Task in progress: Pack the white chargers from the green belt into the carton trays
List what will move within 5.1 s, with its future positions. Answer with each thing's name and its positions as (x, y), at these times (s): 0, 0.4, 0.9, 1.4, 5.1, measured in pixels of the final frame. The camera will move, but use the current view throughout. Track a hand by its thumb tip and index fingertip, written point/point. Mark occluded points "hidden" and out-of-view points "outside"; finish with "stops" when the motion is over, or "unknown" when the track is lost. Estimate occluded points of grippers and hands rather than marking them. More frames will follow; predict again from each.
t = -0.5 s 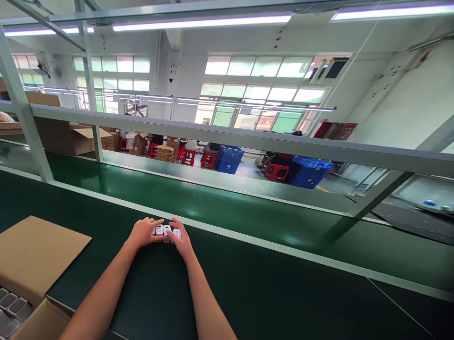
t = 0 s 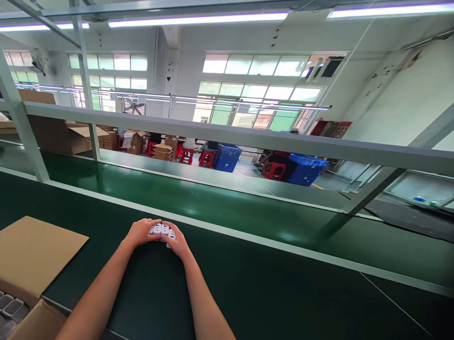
row of white chargers: (163, 230) (163, 231) (160, 231) (158, 229) (161, 217)
left hand: (161, 235)/(161, 221) (161, 235)/(160, 221) (155, 238)/(154, 214) (150, 235)/(151, 220) (172, 262)/(166, 236)
right hand: (163, 236)/(162, 223) (163, 236)/(162, 224) (168, 250)/(169, 218) (168, 244)/(167, 224) outside/(412, 330)

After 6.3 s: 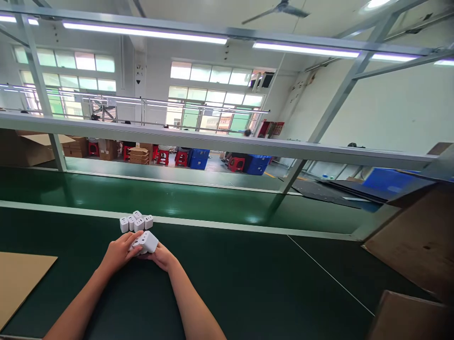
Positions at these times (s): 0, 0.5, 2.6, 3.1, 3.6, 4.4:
row of white chargers: (144, 243) (143, 233) hidden hidden (129, 232) (129, 232)
row of white chargers: hidden hidden outside outside outside (135, 245)
right hand: (143, 244)/(139, 238) (152, 242)/(153, 224) outside outside unknown

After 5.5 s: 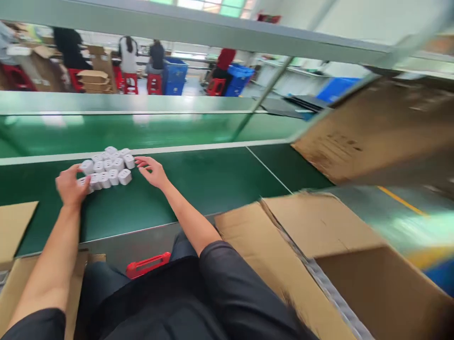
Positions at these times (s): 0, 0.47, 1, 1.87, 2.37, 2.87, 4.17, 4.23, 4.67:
row of white chargers: hidden hidden hidden (257, 218) (293, 228) (258, 218) (112, 187) (112, 187) (99, 186)
brown cardboard carton flap: (319, 222) (323, 218) (292, 201) (292, 179) (294, 181) (293, 213) stops
right hand: (141, 167)/(133, 158) (365, 242)/(372, 251) (347, 230)/(339, 209) (273, 241)/(251, 217) (300, 246)/(297, 211) (261, 216)/(235, 182) (133, 192)/(121, 178) (133, 193)/(120, 180) (176, 167)/(162, 163)

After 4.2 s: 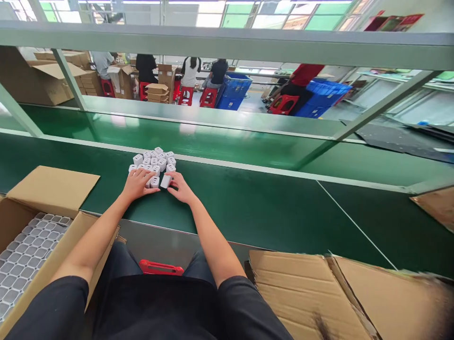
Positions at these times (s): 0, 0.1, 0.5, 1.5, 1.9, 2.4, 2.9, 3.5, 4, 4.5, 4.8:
row of white chargers: (154, 180) (154, 180) (144, 175) stops
row of white chargers: hidden hidden hidden hidden (349, 297) outside (334, 265) (172, 193) (159, 190) (158, 187) (157, 186)
brown cardboard carton flap: (394, 302) (394, 302) (394, 302) outside (411, 239) (432, 252) (426, 327) stops
left hand: (160, 188)/(156, 173) (160, 189)/(156, 173) (190, 195)/(198, 181) outside (378, 253)/(353, 242) (362, 252)/(345, 244) (280, 257)/(290, 231) (170, 200)/(170, 182) (158, 197)/(159, 184) (157, 191)/(158, 179) (157, 191)/(158, 179)
right hand: (171, 190)/(165, 174) (171, 191)/(163, 176) (222, 179)/(208, 171) outside/(388, 308) (361, 331)/(329, 282) outside (369, 319)/(343, 206) (174, 193)/(166, 190) (175, 191)/(170, 183) (169, 199)/(168, 189) (169, 196)/(169, 183)

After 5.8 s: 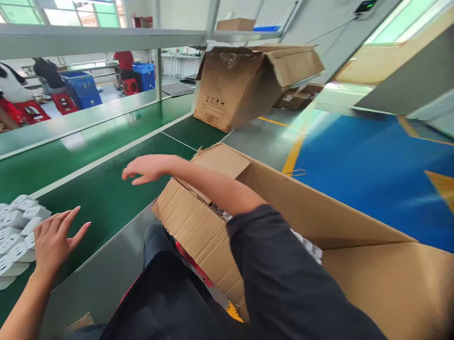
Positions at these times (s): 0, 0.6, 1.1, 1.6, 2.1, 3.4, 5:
row of white chargers: hidden hidden (210, 179) (219, 183) hidden (28, 270) (12, 283)
brown cardboard carton flap: (221, 161) (219, 158) (198, 151) (204, 152) (198, 169) stops
left hand: (83, 225)/(75, 206) (195, 179)/(194, 168) (181, 166)/(176, 177) (182, 167)/(183, 173) unknown
right hand: (134, 183)/(125, 184) (228, 173)/(217, 168) (219, 188)/(203, 182) (226, 195)/(212, 171) unknown

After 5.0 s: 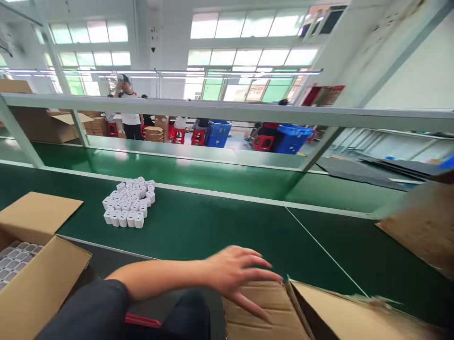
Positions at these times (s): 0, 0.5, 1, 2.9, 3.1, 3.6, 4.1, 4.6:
row of white chargers: hidden hidden hidden (181, 238) (154, 233) (171, 232) (188, 200) (173, 192)
brown cardboard carton flap: (355, 316) (333, 306) (384, 302) outside stops
left hand: (270, 315)/(280, 276) (327, 305)/(325, 289) (342, 295)/(323, 293) unknown

